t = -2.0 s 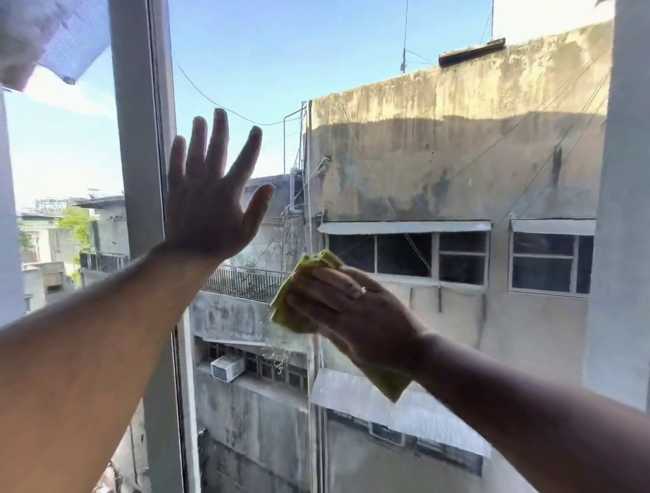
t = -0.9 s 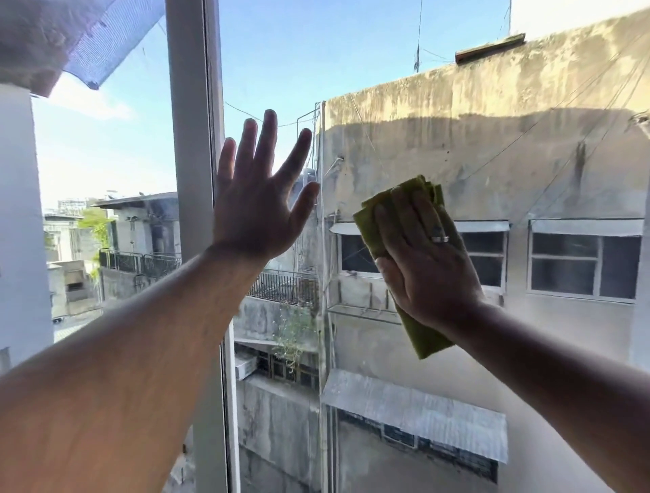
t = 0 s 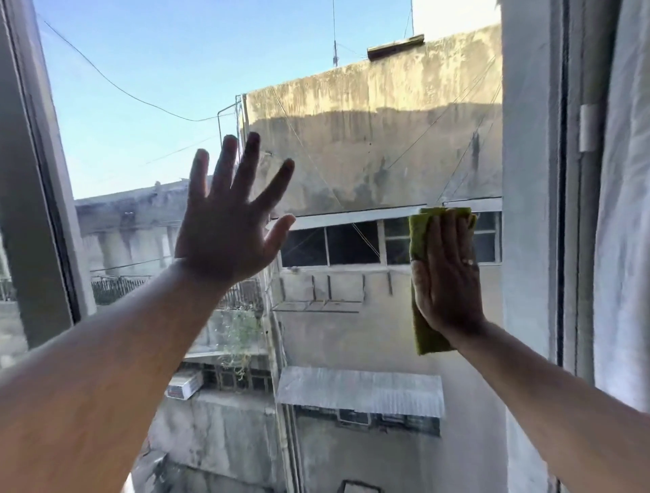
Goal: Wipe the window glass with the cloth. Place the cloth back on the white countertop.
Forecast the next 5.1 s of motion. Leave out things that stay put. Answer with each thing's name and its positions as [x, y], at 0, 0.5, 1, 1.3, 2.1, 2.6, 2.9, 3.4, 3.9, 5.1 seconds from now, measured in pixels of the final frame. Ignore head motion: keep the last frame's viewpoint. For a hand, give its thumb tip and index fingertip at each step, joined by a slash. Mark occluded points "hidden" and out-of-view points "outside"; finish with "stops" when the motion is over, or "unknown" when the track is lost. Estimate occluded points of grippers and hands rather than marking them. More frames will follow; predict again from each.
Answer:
folded green cloth: [443, 278] [411, 255] [297, 367] [351, 269] [290, 342] [304, 305] [382, 195] [313, 277] [308, 306] hidden
left hand: [291, 214]/[283, 157] [286, 211]/[278, 157] [227, 194]/[204, 136] [227, 191]/[203, 134] [214, 191]/[199, 139] [217, 190]/[202, 137] [217, 188]/[201, 136] [276, 251]/[256, 182] [253, 302]/[251, 285] unknown
right hand: [422, 253]/[443, 218] [385, 243]/[383, 203] [283, 372]/[249, 354] [322, 248]/[331, 205] [278, 352]/[236, 332] [283, 311]/[246, 295] [359, 182]/[354, 134] [309, 289]/[299, 226] [328, 314]/[356, 292] outside

